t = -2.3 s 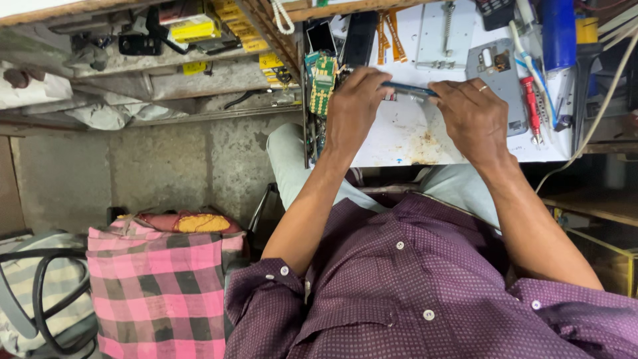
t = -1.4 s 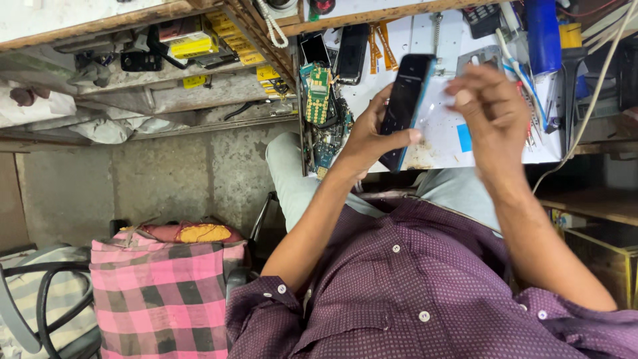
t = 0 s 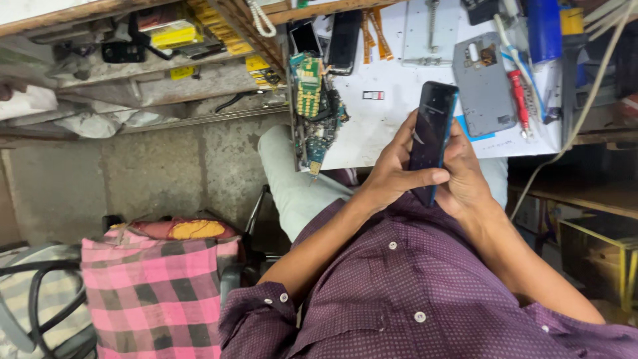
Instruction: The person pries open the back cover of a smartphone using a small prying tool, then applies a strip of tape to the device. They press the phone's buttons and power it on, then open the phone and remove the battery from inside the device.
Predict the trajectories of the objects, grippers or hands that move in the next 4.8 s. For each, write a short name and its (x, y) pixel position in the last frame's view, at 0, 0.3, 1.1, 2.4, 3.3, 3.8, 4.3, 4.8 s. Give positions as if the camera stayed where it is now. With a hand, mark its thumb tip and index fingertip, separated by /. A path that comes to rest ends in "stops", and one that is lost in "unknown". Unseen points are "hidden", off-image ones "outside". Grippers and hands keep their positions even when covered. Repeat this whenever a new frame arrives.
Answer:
blue-edged smartphone: (432, 140) (406, 142) (399, 136) (382, 124) (390, 132) stops
left hand: (438, 177)/(422, 110) (418, 176)/(398, 114) (411, 166)/(394, 110) (390, 133)/(364, 101) (401, 140)/(379, 100) (401, 141)/(381, 101) (399, 141)/(378, 100) (398, 141)/(375, 101)
right hand: (451, 149)/(427, 122) (425, 141)/(407, 122) (410, 133)/(402, 124) (410, 141)/(407, 129) (422, 130)/(414, 134) (421, 133)/(414, 135) (417, 144)/(412, 138) (418, 145)/(412, 137)

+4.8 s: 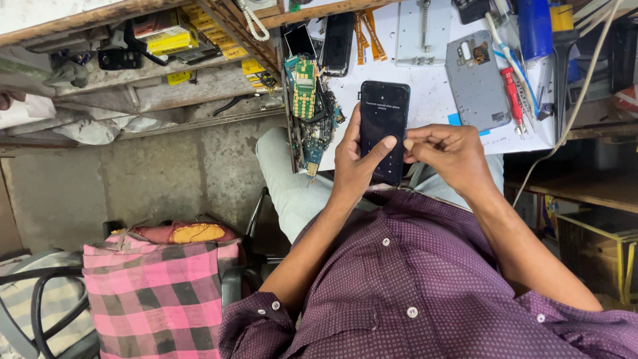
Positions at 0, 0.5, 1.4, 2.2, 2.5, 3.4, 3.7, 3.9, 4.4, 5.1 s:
blue-edged smartphone: (382, 132) (385, 136) (397, 103) (396, 109) (427, 108) (394, 111) (398, 109) (398, 109) (404, 111) (411, 119)
left hand: (392, 139)/(368, 100) (394, 143)/(373, 103) (379, 110)/(392, 83) (396, 107)/(384, 78) (392, 106)/(382, 60) (371, 100)/(362, 69) (369, 98)/(364, 66) (370, 98)/(366, 65) (364, 98)/(371, 63) (370, 99)/(383, 68)
right hand: (413, 143)/(407, 135) (412, 140)/(407, 140) (403, 141)/(412, 112) (403, 139)/(417, 87) (431, 106)/(434, 59) (405, 115)/(426, 90) (408, 114)/(429, 94) (410, 113)/(429, 97) (412, 114)/(432, 78) (415, 116)/(417, 76)

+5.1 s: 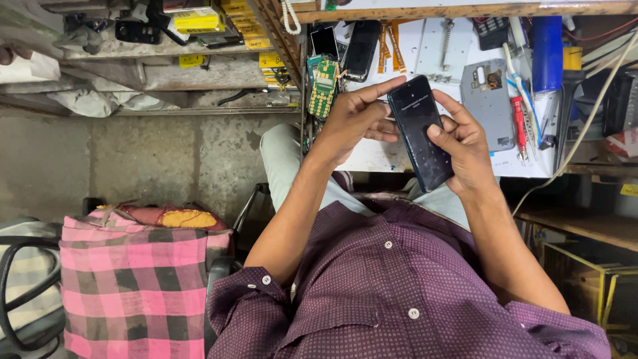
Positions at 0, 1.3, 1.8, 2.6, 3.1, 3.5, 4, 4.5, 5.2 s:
blue-edged smartphone: (422, 133) (430, 114) (433, 99) (445, 88) (442, 85) (438, 91) (443, 93) (435, 97) (404, 92)
left hand: (386, 108)/(401, 81) (414, 154)/(418, 155) (413, 148)/(423, 137) (415, 138)/(417, 130) (417, 145)/(401, 105) (404, 136)/(384, 91) (403, 125)/(390, 92) (409, 126)/(392, 97) (426, 139)/(386, 76)
right hand: (427, 130)/(433, 93) (438, 110)/(444, 77) (442, 93)/(442, 73) (459, 86)/(454, 81) (456, 91)/(455, 87) (448, 97)/(448, 102) (447, 99)/(441, 100) (438, 102)/(437, 100) (425, 99)/(415, 99)

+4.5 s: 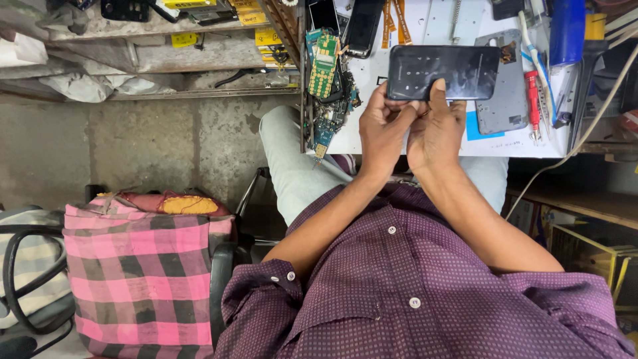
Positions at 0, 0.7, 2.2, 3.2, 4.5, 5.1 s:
blue-edged smartphone: (443, 73) (409, 68) (401, 74) (404, 84) (410, 92) (412, 97)
left hand: (414, 104)/(396, 74) (432, 118)/(389, 50) (423, 108)/(388, 57) (416, 133)/(392, 60) (413, 144)/(386, 68) (413, 148)/(389, 71)
right hand: (446, 78)/(445, 76) (432, 75)/(421, 75) (429, 135)/(428, 90) (426, 113)/(429, 72) (429, 107)/(430, 83) (432, 101)/(438, 71)

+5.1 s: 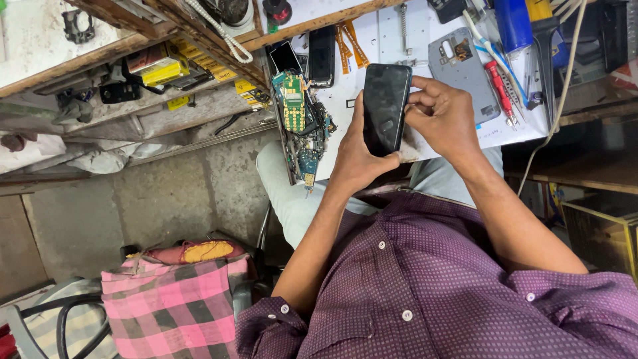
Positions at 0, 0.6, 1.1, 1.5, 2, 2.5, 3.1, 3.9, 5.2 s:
blue-edged smartphone: (385, 109) (385, 110) (389, 113) (392, 114) (397, 116) (395, 119) (391, 115) (381, 119) (371, 125)
left hand: (397, 156)/(357, 90) (394, 157)/(358, 91) (395, 161)/(362, 92) (396, 163)/(364, 93) (397, 165)/(370, 92) (390, 167)/(372, 95) (390, 160)/(378, 90) (345, 139)/(392, 106) (340, 135)/(380, 107)
right hand: (404, 108)/(403, 80) (410, 104)/(405, 66) (415, 89)/(412, 74) (423, 84)/(418, 77) (432, 83)/(423, 75) (433, 84)/(429, 83) (421, 66)/(412, 63) (405, 64)/(391, 57) (408, 81)/(394, 73)

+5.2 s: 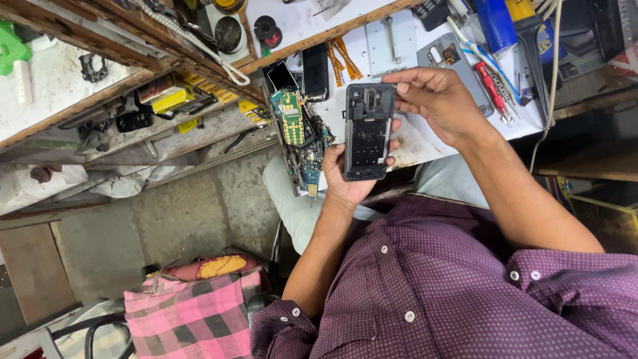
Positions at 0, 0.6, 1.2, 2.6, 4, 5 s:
blue-edged smartphone: (369, 132) (372, 127) (378, 119) (395, 139) (385, 134) (352, 114)
left hand: (339, 144)/(376, 114) (344, 130)/(382, 113) (368, 139)/(385, 116) (390, 170)/(374, 116) (383, 166)/(366, 117) (339, 138)/(360, 111)
right hand: (400, 87)/(386, 80) (404, 82)/(392, 75) (408, 72)/(392, 65) (442, 144)/(417, 105) (411, 94)/(402, 97) (389, 78)/(375, 64)

